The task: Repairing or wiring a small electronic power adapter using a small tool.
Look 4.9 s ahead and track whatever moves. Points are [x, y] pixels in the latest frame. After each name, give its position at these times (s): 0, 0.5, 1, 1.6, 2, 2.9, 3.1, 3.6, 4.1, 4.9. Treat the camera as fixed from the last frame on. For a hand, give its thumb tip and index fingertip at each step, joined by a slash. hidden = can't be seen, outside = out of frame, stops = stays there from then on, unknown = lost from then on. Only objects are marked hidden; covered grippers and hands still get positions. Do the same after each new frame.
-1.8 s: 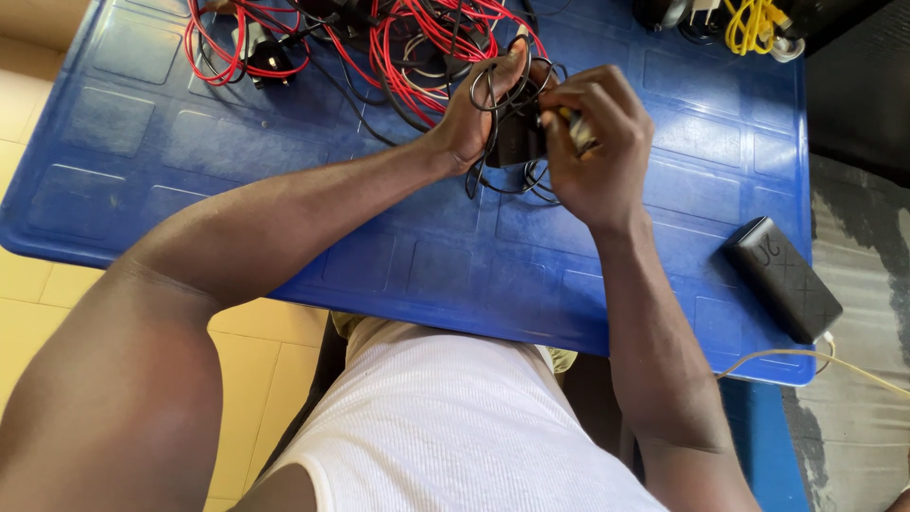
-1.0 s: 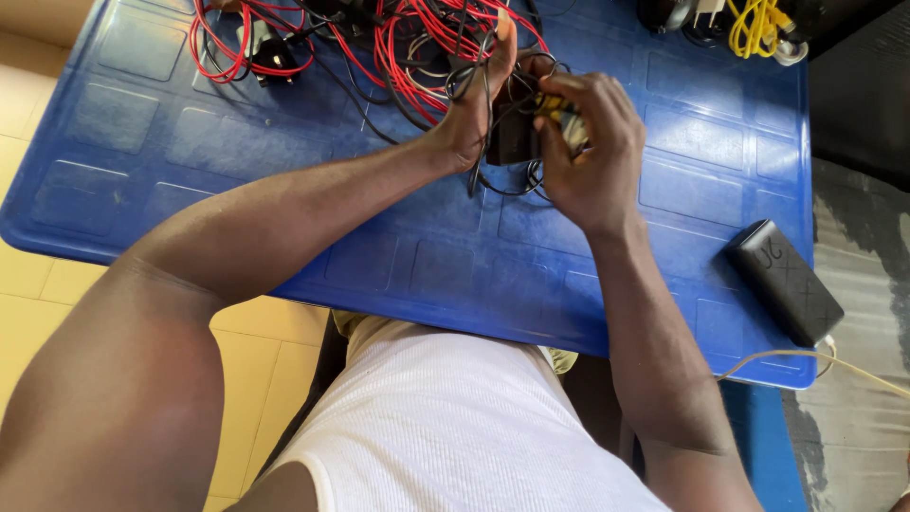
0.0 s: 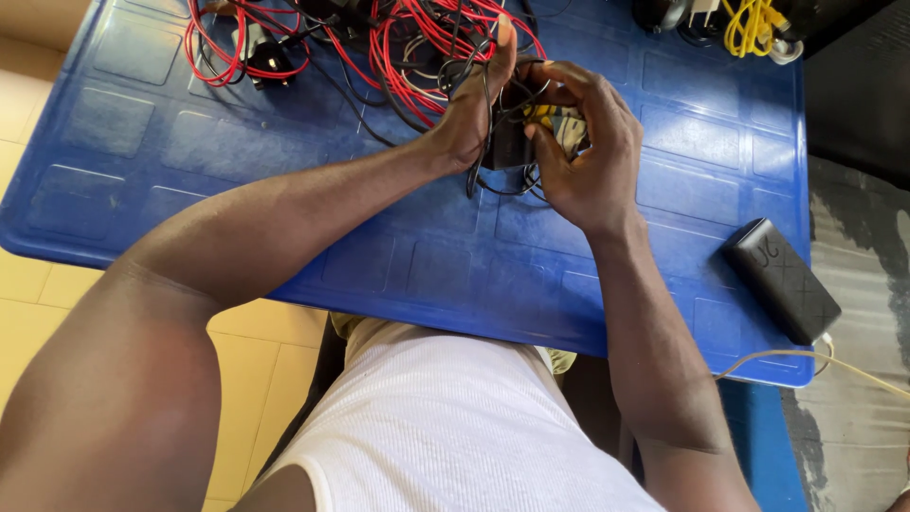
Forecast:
left hand: [496, 36]/[559, 76] [507, 43]/[541, 77] [510, 50]/[546, 81] [502, 36]/[550, 90] [505, 40]/[554, 91] [505, 44]/[561, 85] stops
right hand: [535, 129]/[545, 72] [533, 131]/[538, 93] [534, 132]/[538, 95] [544, 123]/[546, 84] [539, 127]/[542, 82] [532, 129]/[542, 77] [535, 130]/[545, 79] [529, 135]/[538, 85] [530, 135]/[535, 89] [534, 132]/[541, 81]

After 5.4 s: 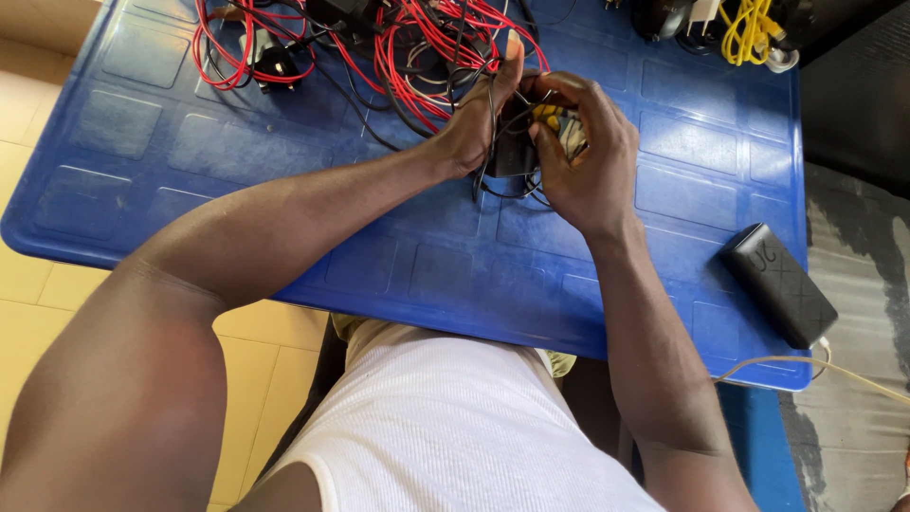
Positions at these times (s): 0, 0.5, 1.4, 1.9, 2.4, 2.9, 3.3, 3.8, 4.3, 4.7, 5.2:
crumpled yellow and white cloth: [566, 131] [565, 131] [607, 144] [867, 329] [866, 410] hidden hidden hidden hidden hidden hidden
left hand: [511, 52]/[561, 91] [510, 54]/[561, 93] [502, 52]/[550, 126] [504, 43]/[552, 119] [499, 48]/[548, 118] [497, 46]/[546, 117] [503, 45]/[551, 117] [510, 41]/[559, 116] [500, 38]/[547, 112] stops
right hand: [536, 129]/[543, 83] [540, 130]/[546, 82] [594, 102]/[589, 107] outside/[777, 27] [661, 26]/[650, 44] [623, 125]/[620, 128] [632, 147]/[630, 146] [627, 171]/[627, 169] [625, 170]/[626, 168] [631, 181]/[631, 177] [627, 193]/[629, 187]

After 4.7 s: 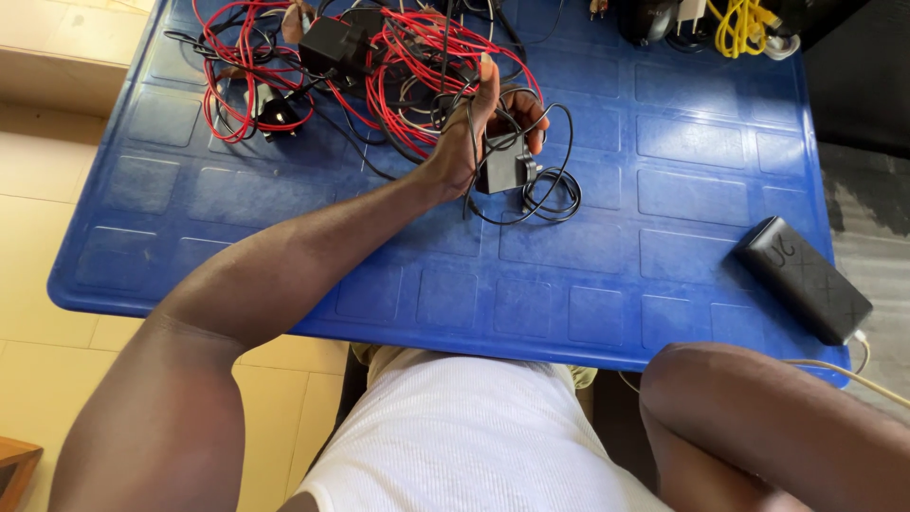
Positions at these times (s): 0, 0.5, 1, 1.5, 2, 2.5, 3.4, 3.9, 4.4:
crumpled yellow and white cloth: hidden hidden hidden hidden hidden hidden hidden [824, 468] [604, 145]
right hand: [625, 189]/[626, 184] [623, 200]/[626, 194] [624, 205]/[626, 198] [603, 216]/[607, 208] [608, 222]/[611, 212] [611, 220]/[612, 211] [593, 227]/[593, 206] [617, 212]/[619, 182] [582, 129]/[564, 82]

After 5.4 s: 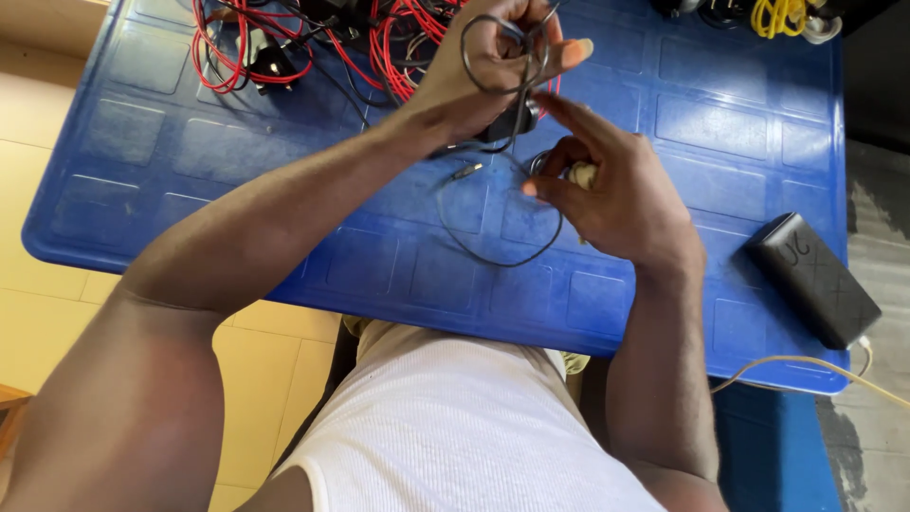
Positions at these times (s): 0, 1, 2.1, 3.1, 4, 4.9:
black power adapter with thin cord: [508, 117] [427, 94] [516, 103] [459, 49] [460, 46] [442, 44]
crumpled yellow and white cloth: [583, 176] [707, 122] [593, 134] [506, 175] [501, 169] [525, 175]
left hand: [582, 50]/[546, 48] outside/[487, 25] [543, 124]/[555, 43] outside outside outside
right hand: [532, 190]/[539, 99] [720, 77]/[711, 56] [585, 54]/[576, 63] [475, 121]/[469, 119] [466, 132]/[458, 131] [495, 115]/[487, 120]

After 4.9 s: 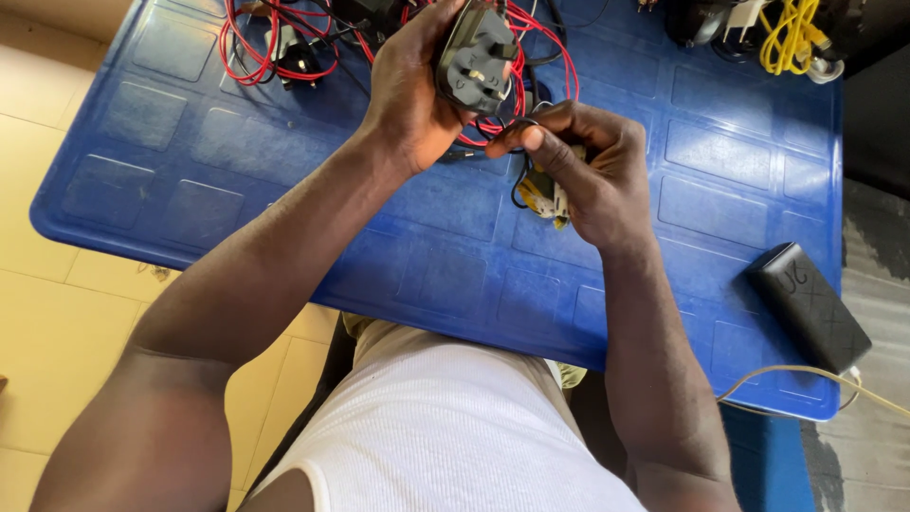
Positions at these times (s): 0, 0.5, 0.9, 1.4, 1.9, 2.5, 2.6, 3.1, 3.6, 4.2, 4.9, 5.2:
black power adapter with thin cord: [475, 60] [477, 57] [483, 60] [467, 48] [497, 102] [508, 113] [508, 117] [516, 140] [517, 154] [520, 145] [521, 132] [520, 105]
crumpled yellow and white cloth: [546, 191] [554, 168] [568, 172] [563, 168] [571, 152] [582, 147] [582, 147] [578, 146] [586, 156] [595, 145] [601, 140] [575, 155]
left hand: outside/[481, 13] outside/[484, 40] outside/[488, 45] outside/[467, 35] [492, 10]/[522, 66] [512, 32]/[528, 90] [516, 36]/[529, 91] [537, 74]/[524, 104] [547, 100]/[518, 121] [543, 100]/[512, 111] [543, 101]/[524, 99] [531, 68]/[511, 72]
right hand: [524, 131]/[513, 135] [516, 131]/[513, 125] [540, 118]/[539, 120] [537, 116]/[536, 119] [523, 133]/[533, 123] [540, 133]/[543, 119] [541, 134]/[544, 118] [545, 138]/[544, 126] [554, 151]/[552, 128] [556, 130]/[561, 115] [570, 113]/[560, 106] [546, 121]/[542, 119]

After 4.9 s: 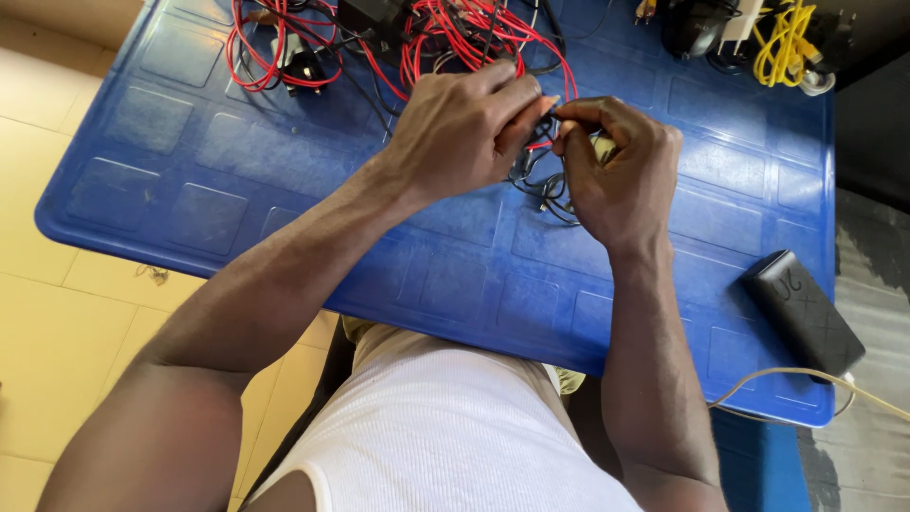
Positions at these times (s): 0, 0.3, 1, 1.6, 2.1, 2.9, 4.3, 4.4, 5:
black power adapter with thin cord: [523, 139] [522, 114] [509, 101] [511, 93] [511, 79] [509, 78] [470, 37] [470, 38] [481, 42]
crumpled yellow and white cloth: [601, 148] [575, 162] [558, 170] [570, 163] [555, 169] [556, 169] [598, 160] [594, 163] [635, 144]
left hand: [545, 109]/[526, 108] [533, 78]/[514, 81] [534, 63]/[517, 61] [529, 76]/[516, 54] [521, 53]/[507, 37] [509, 41]/[522, 23] outside/[469, 15] outside/[469, 16] outside/[475, 18]
right hand: [571, 122]/[561, 115] [547, 129]/[543, 127] [531, 130]/[527, 132] [540, 129]/[544, 130] [518, 137]/[519, 144] [515, 134]/[520, 133] [627, 105]/[628, 106] [628, 104]/[626, 101] [619, 112]/[631, 86]

